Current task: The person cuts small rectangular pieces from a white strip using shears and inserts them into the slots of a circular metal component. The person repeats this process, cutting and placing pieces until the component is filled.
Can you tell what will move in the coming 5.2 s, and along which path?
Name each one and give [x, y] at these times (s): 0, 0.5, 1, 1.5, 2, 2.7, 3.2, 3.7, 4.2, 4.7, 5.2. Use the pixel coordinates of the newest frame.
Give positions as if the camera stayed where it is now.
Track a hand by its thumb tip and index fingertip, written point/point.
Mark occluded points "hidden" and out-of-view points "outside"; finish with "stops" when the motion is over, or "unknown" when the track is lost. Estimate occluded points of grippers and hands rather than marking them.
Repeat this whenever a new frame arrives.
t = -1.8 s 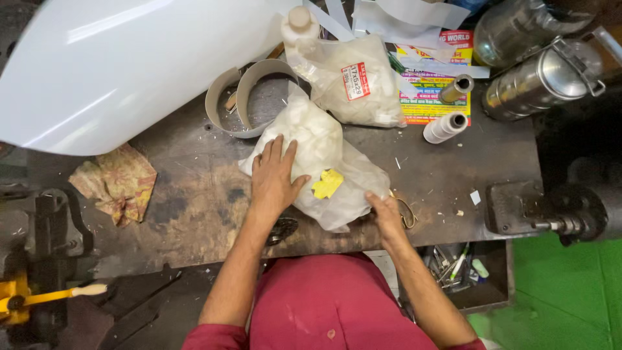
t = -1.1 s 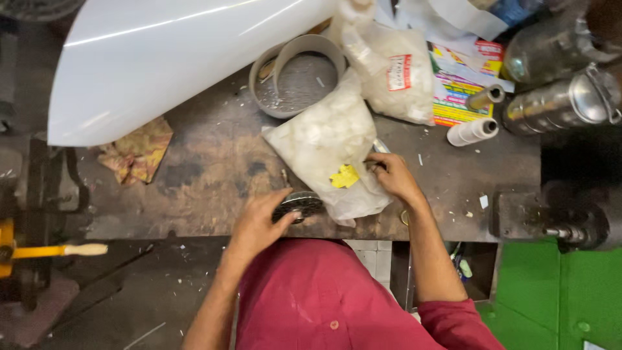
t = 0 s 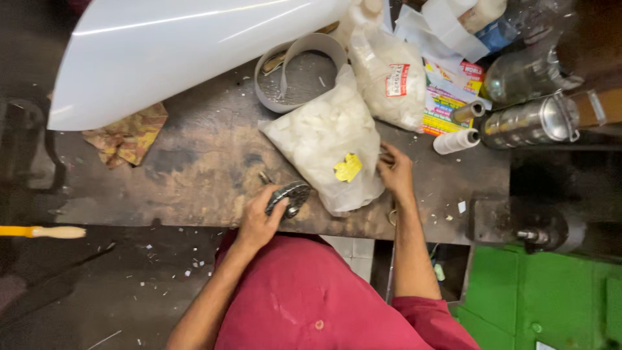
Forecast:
small white insulation piece: hidden [381, 166] [392, 175] [332, 193] [293, 187] [291, 189] [290, 186] [288, 184] hidden hidden hidden
left hand: [284, 199]/[282, 190] [284, 199]/[280, 192] [285, 194]/[281, 188] [278, 190]/[275, 181] [273, 193]/[281, 180] [271, 194]/[284, 185] [276, 193]/[277, 169] [274, 192]/[275, 169] [273, 191]/[277, 168] [288, 188]/[279, 171] [295, 188]/[290, 170]
right hand: [379, 162]/[381, 143] [378, 169]/[380, 162] [392, 177]/[388, 168] [332, 195]/[337, 174] [296, 200]/[296, 188] [293, 192]/[297, 192] [295, 189]/[298, 192] [287, 191]/[291, 188] [291, 186]/[299, 175] [297, 179]/[294, 173] [310, 189]/[311, 185]

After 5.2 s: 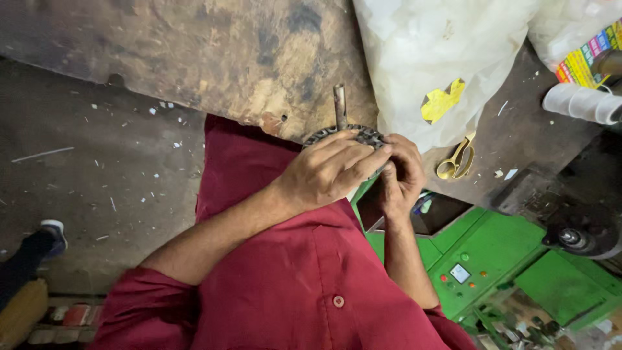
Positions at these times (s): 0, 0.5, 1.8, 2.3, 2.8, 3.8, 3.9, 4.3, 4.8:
brass-handled shears: [467, 139] [467, 139] [467, 139] [467, 139] [431, 200] [428, 234] [429, 233] [431, 235] [423, 232]
small white insulation piece: hidden hidden hidden [435, 226] [462, 202] [473, 219] [473, 219] [463, 216] [462, 215]
left hand: [372, 166]/[387, 149] [364, 154]/[372, 114] [396, 183]/[406, 154] [445, 233]/[448, 218] [463, 206]/[471, 191] [468, 219]/[478, 211] [468, 220]/[477, 212] [458, 217]/[464, 209] [460, 216]/[464, 209]
right hand: [384, 162]/[386, 149] [382, 145]/[382, 130] [465, 173]/[483, 162] [446, 227]/[466, 205] [434, 223]/[431, 223] [413, 279]/[427, 266] [412, 279]/[426, 264] [411, 268]/[425, 265] [406, 253]/[410, 251]

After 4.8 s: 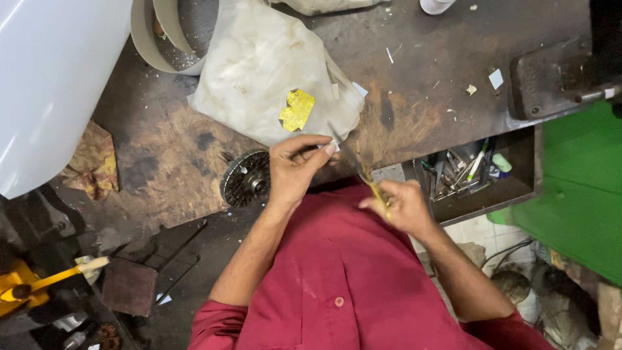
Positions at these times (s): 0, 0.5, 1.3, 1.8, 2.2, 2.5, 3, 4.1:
round slotted metal stator with shaft: [247, 178] [247, 178] [247, 178] [249, 168] [246, 167] [245, 170] [241, 166] [237, 172]
brass-handled shears: [366, 177] [400, 104] stops
small white insulation piece: [332, 146] [290, 205] [249, 199] [247, 165] [241, 166] hidden hidden hidden
left hand: [329, 149]/[330, 140] [290, 214]/[285, 207] [239, 202]/[239, 198] [225, 167]/[225, 157] [226, 169]/[225, 159] [225, 167]/[223, 159] [217, 168]/[220, 158] [231, 168]/[217, 157]
right hand: [361, 206]/[377, 201] [304, 223]/[295, 199] [262, 200]/[261, 197] [252, 165]/[255, 167] [246, 165]/[249, 167] [242, 167]/[245, 168] [245, 172]/[242, 166] [333, 99]/[324, 83]

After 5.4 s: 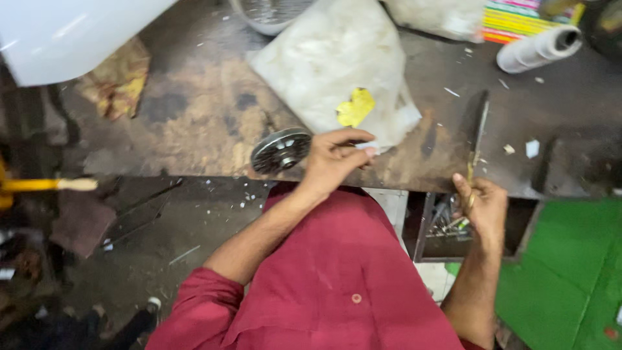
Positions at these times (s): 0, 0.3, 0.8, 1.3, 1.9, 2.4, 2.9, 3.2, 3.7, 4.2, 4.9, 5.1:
round slotted metal stator with shaft: [281, 152] [281, 152] [281, 152] [281, 152] [281, 152] [281, 152] [306, 143] [305, 142] [300, 139] [294, 128] [252, 110] [289, 117]
brass-handled shears: [472, 165] [397, 194] [405, 193] [396, 185] [474, 127] stops
small white insulation piece: [368, 148] [384, 149] [387, 157] [376, 149] [384, 197] [325, 165] [313, 148] [315, 149] hidden hidden hidden hidden
left hand: [370, 152]/[373, 139] [378, 150]/[381, 139] [381, 160]/[385, 151] [374, 151]/[374, 142] [377, 199]/[381, 195] [300, 144]/[292, 108] [291, 149]/[300, 133] [293, 143]/[302, 132] [285, 138]/[288, 116] [274, 137]/[273, 111] [250, 118]/[223, 93] [272, 124]/[255, 102]
right hand: [459, 179]/[459, 188] [391, 238]/[409, 225] [386, 234]/[408, 213] [381, 218]/[399, 208] [433, 183]/[442, 168] [328, 180]/[330, 167] [314, 158]/[318, 151] [316, 151]/[320, 152] [309, 145]/[313, 150] [299, 139]/[307, 138] [264, 125]/[299, 97] [365, 100]/[392, 82]

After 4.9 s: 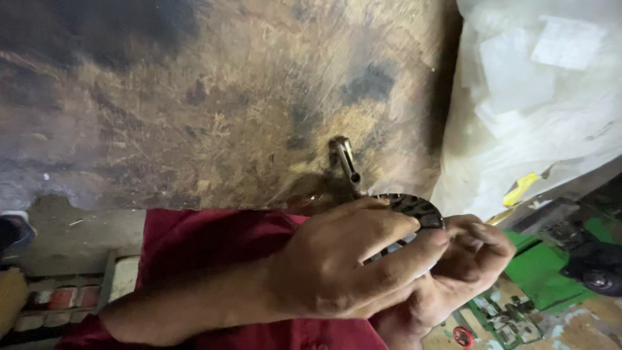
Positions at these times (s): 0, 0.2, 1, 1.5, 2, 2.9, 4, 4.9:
plastic bag with yellow label: [535, 92] [535, 92] [535, 92] [453, 143] [492, 34] [561, 106] [599, 169] [599, 169]
round slotted metal stator with shaft: [400, 224] [419, 244] [374, 217] [360, 234] [375, 251] [377, 223] stops
brass-handled shears: [449, 230] [449, 230] [449, 230] [449, 230] [449, 230] [449, 230] [449, 230] [416, 323]
small white insulation piece: hidden hidden hidden hidden hidden hidden [432, 292] outside
bunch of small white insulation pieces: hidden hidden hidden hidden hidden [453, 143] [478, 205] [478, 205]
left hand: [421, 274]/[436, 232] [428, 283]/[453, 262] [416, 264]/[447, 243] [420, 287]/[425, 268] [436, 313]/[461, 301] [517, 183]/[528, 84] [435, 294]/[436, 284] outside
right hand: [411, 271]/[466, 243] [509, 286]/[550, 299] [469, 228]/[481, 215] [441, 213]/[492, 196] [481, 132]/[524, 115] [471, 161]/[469, 150] [451, 288]/[455, 279] outside/[418, 346]

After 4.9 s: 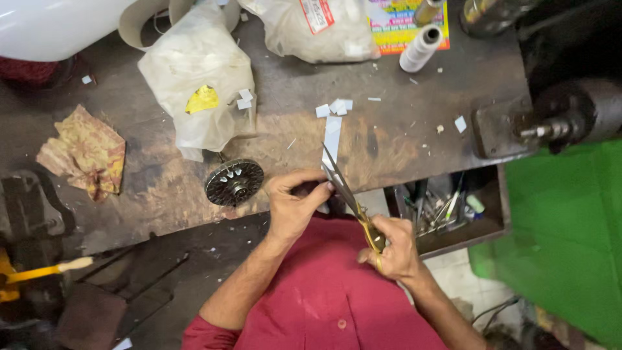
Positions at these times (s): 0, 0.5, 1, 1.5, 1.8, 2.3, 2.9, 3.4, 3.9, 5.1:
round slotted metal stator with shaft: [234, 182] [234, 182] [234, 182] [234, 182] [234, 182] [252, 180] [247, 173] [243, 169] [235, 167] [221, 181]
brass-handled shears: [358, 212] [352, 213] [361, 204] [404, 137] stops
small white insulation piece: [330, 181] [326, 186] [328, 178] [301, 225] [280, 201] [252, 181] [249, 175] [245, 170] hidden hidden
left hand: [330, 185]/[329, 176] [323, 189]/[324, 179] [325, 179]/[326, 173] [298, 226]/[295, 224] [244, 205]/[234, 176] [223, 175]/[222, 162] [219, 174]/[216, 151] [220, 172]/[211, 149] [213, 173]/[205, 150] [257, 194]/[252, 187]
right hand: [353, 261]/[370, 227] [349, 252]/[373, 235] [359, 225]/[365, 218] [320, 239]/[311, 218] [283, 213]/[284, 200] [254, 188]/[256, 179] [253, 177]/[256, 176] [247, 175]/[248, 170] [247, 172]/[256, 156] [312, 174]/[312, 151]

